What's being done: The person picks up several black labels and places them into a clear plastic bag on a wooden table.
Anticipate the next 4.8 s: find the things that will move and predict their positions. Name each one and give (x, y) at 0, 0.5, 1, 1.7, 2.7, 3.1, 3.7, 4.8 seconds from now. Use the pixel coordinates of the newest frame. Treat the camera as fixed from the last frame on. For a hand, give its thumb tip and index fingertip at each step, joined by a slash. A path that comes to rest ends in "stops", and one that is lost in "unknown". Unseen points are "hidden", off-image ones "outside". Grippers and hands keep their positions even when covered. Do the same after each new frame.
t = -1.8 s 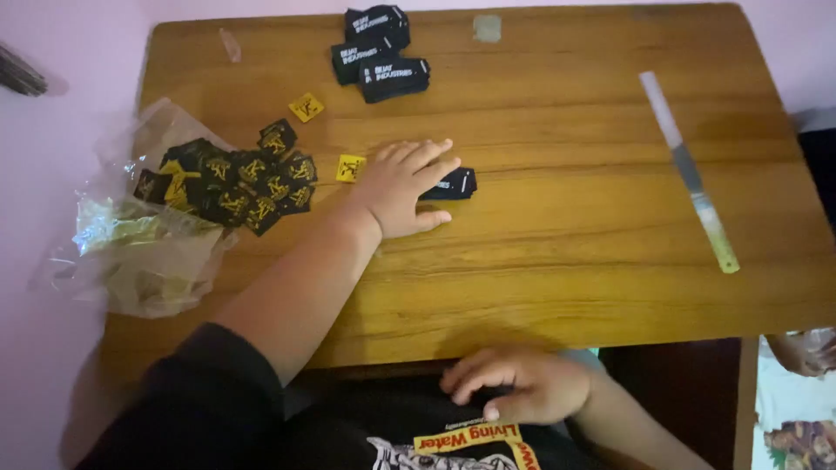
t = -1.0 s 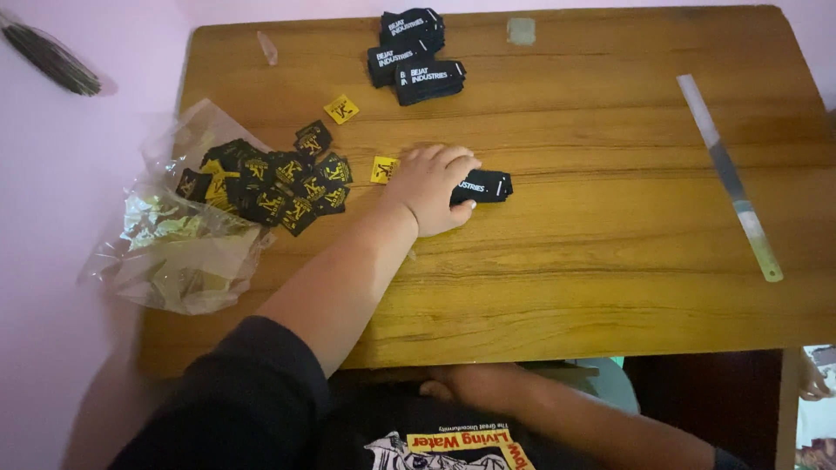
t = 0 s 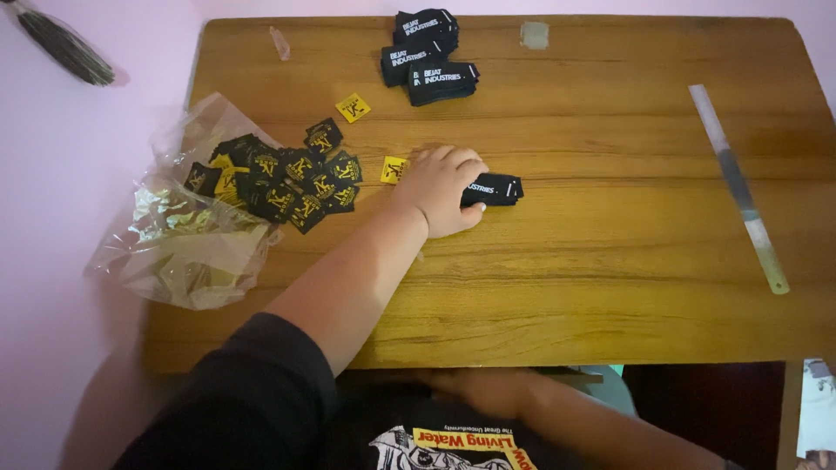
small clear plastic bag: hidden hidden hidden hidden (517, 227) (499, 153) (493, 198) (448, 195)
left hand: (480, 212)/(482, 174) (483, 204)/(484, 170) (481, 206)/(482, 173) (481, 205)/(482, 173) (492, 200)/(488, 156) (464, 159)/(485, 149) (455, 119)/(439, 90) (433, 152)/(432, 140)
right hand: (439, 392)/(412, 374) (438, 392)/(446, 378) (481, 402)/(447, 382) (482, 375)/(467, 359) (567, 136)/(567, 140) (567, 131)/(579, 124) (552, 132)/(567, 123) (492, 217)/(498, 180)

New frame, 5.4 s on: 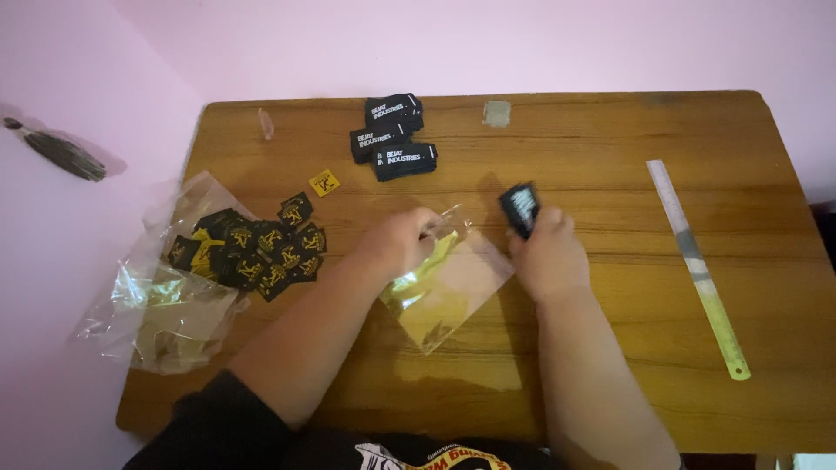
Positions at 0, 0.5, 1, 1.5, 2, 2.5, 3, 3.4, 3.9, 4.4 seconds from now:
stack of black labels: (521, 210) (438, 242) (430, 228) (445, 265) (446, 272) (446, 281) (443, 264) (442, 256) (459, 262) (465, 250)
small clear plastic bag: (447, 281) (419, 234) stops
left hand: (434, 252)/(438, 232) (434, 238)/(431, 197) (441, 225)/(451, 225) (471, 285)/(474, 271) (456, 274)/(474, 277) (459, 312)/(467, 293) (471, 262)/(480, 267) (466, 286)/(468, 281) (464, 297)/(475, 279) (465, 261)/(468, 254)
right hand: (513, 237)/(543, 228) (421, 267)/(441, 228) (446, 257)/(462, 205) (459, 258)/(454, 215) (459, 273)/(455, 220) (466, 270)/(452, 256) (448, 337)/(443, 220) (434, 331)/(434, 209) (471, 263)/(471, 252) (466, 266)/(462, 236)

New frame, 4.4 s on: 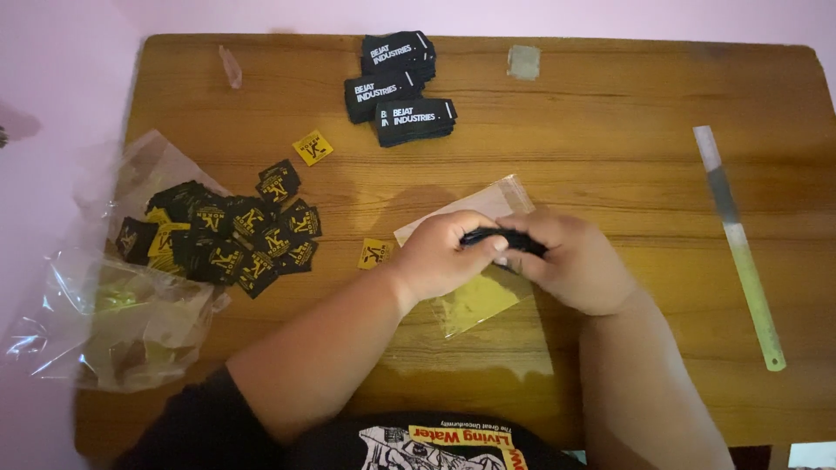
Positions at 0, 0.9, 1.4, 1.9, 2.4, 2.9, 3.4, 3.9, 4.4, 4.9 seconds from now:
stack of black labels: (504, 242) (504, 229) (499, 263) (481, 240) (478, 231) (485, 247) (509, 241) (549, 210) (526, 247) (543, 221)
small clear plastic bag: (477, 268) (477, 268) (477, 268) (477, 268) (477, 268) (477, 268) (477, 268) (474, 302) (485, 295) (491, 281)
left hand: (500, 253)/(502, 242) (484, 242)/(483, 218) (516, 296)/(515, 225) (501, 256)/(508, 235) (503, 250)/(503, 224) (498, 254)/(506, 207) (509, 306)/(511, 210) (486, 259)/(491, 242) (481, 239)/(489, 210) (480, 223)/(475, 187)
right hand: (499, 258)/(495, 221) (510, 246)/(519, 215) (493, 279)/(493, 250) (476, 318)/(516, 195) (472, 327)/(525, 182) (503, 259)/(480, 239) (500, 255)/(505, 236) (544, 202)/(545, 191) (516, 250)/(517, 235) (533, 218)/(534, 210)

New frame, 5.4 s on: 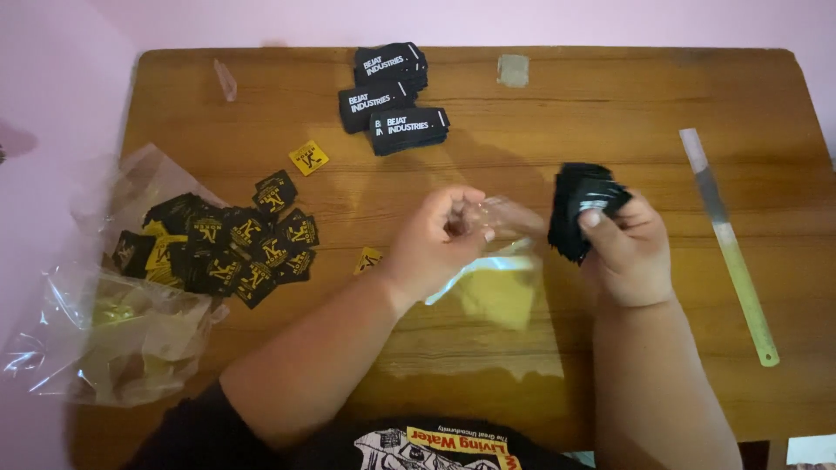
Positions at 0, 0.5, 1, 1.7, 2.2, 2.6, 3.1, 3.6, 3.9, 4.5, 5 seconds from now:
stack of black labels: (583, 209) (568, 199) (534, 252) (524, 230) (516, 233) (513, 222) (508, 229) (506, 223) (500, 211) (496, 205) (491, 207)
small clear plastic bag: (491, 265) (492, 172) (505, 182) (510, 179) (508, 180) (498, 176) (493, 174) (492, 171) (492, 169) (492, 175) (498, 172)
left hand: (487, 235)/(476, 201) (471, 233)/(469, 226) (481, 245)/(483, 230) (489, 265)/(492, 213) (493, 277)/(493, 219) (494, 282)/(502, 231) (495, 281)/(500, 222) (489, 266)/(490, 216) (487, 264)/(496, 219) (470, 237)/(451, 184) (484, 220)/(466, 190)
right hand: (585, 213)/(589, 212) (571, 203)/(581, 184) (528, 265)/(526, 238) (521, 244)/(535, 217) (519, 230)/(530, 225) (531, 218)/(530, 208) (525, 217)/(531, 205) (513, 284)/(526, 223) (515, 255)/(521, 215) (506, 231)/(537, 200) (490, 233)/(507, 221)

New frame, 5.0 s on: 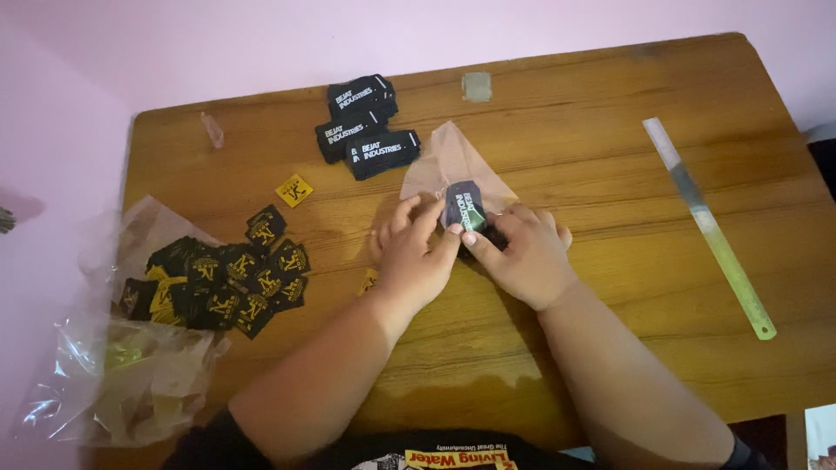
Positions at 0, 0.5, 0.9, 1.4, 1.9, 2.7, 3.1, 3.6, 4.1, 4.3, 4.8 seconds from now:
stack of black labels: (466, 214) (454, 215) (435, 220) (448, 220) (429, 232) (444, 231) (493, 224) (475, 251) (471, 248) (470, 248) (455, 261)
small clear plastic bag: (455, 180) (440, 175) (421, 180) (436, 186) (438, 217) (459, 213) (503, 192) (486, 229) (481, 223) (479, 221) (470, 238)
left hand: (459, 227)/(443, 202) (455, 216)/(438, 199) (424, 214)/(440, 208) (452, 231)/(461, 207) (478, 249)/(471, 201) (483, 259)/(478, 241) (438, 228)/(427, 191) (472, 275)/(466, 232) (465, 257)/(456, 232) (468, 250)/(457, 229) (461, 240)/(436, 213)
right hand: (468, 239)/(485, 226) (468, 246)/(476, 213) (456, 259)/(477, 227) (480, 242)/(489, 229) (464, 257)/(469, 229) (464, 218)/(461, 205) (525, 219)/(529, 215) (495, 246)/(494, 235) (535, 215)/(503, 204) (509, 265)/(494, 226) (484, 272)/(478, 257)

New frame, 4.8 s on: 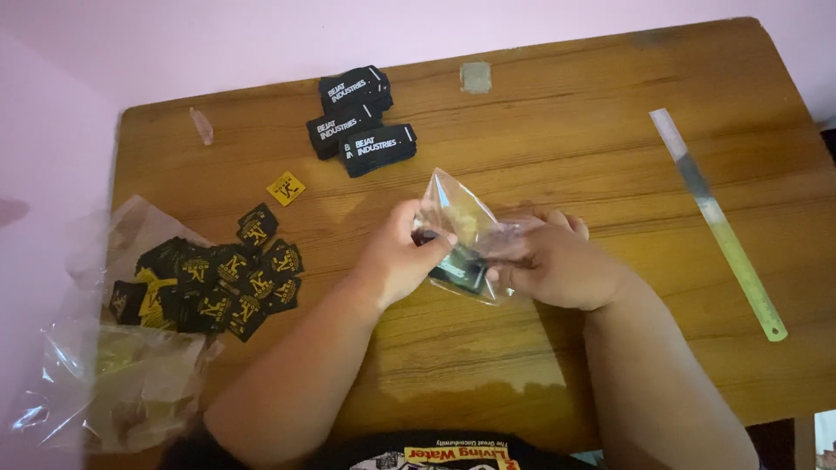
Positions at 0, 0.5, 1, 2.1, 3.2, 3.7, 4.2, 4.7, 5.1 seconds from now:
stack of black labels: (453, 262) (449, 260) (457, 262) (401, 257) (401, 257) (401, 257) (401, 257) (401, 257) hidden
small clear plastic bag: (468, 240) (469, 236) (470, 236) (439, 226) stops
stack of black labels: (379, 149) (379, 149) (379, 149) (367, 156) (408, 160) (461, 246) (506, 251) (475, 225) (474, 233)
left hand: (459, 241)/(434, 211) (443, 229)/(426, 190) (479, 270)/(460, 198) (470, 269)/(460, 217) (475, 270)/(446, 193) (475, 266)/(448, 191) (360, 251)/(462, 189) (506, 303)/(503, 226) (472, 246)/(451, 197)
right hand: (482, 274)/(478, 258) (486, 299)/(480, 242) (500, 263)/(506, 239) (381, 180)/(387, 129) (437, 193)/(431, 135) (484, 259)/(476, 222) (527, 263)/(520, 228) (479, 253)/(496, 206) (462, 275)/(496, 206)

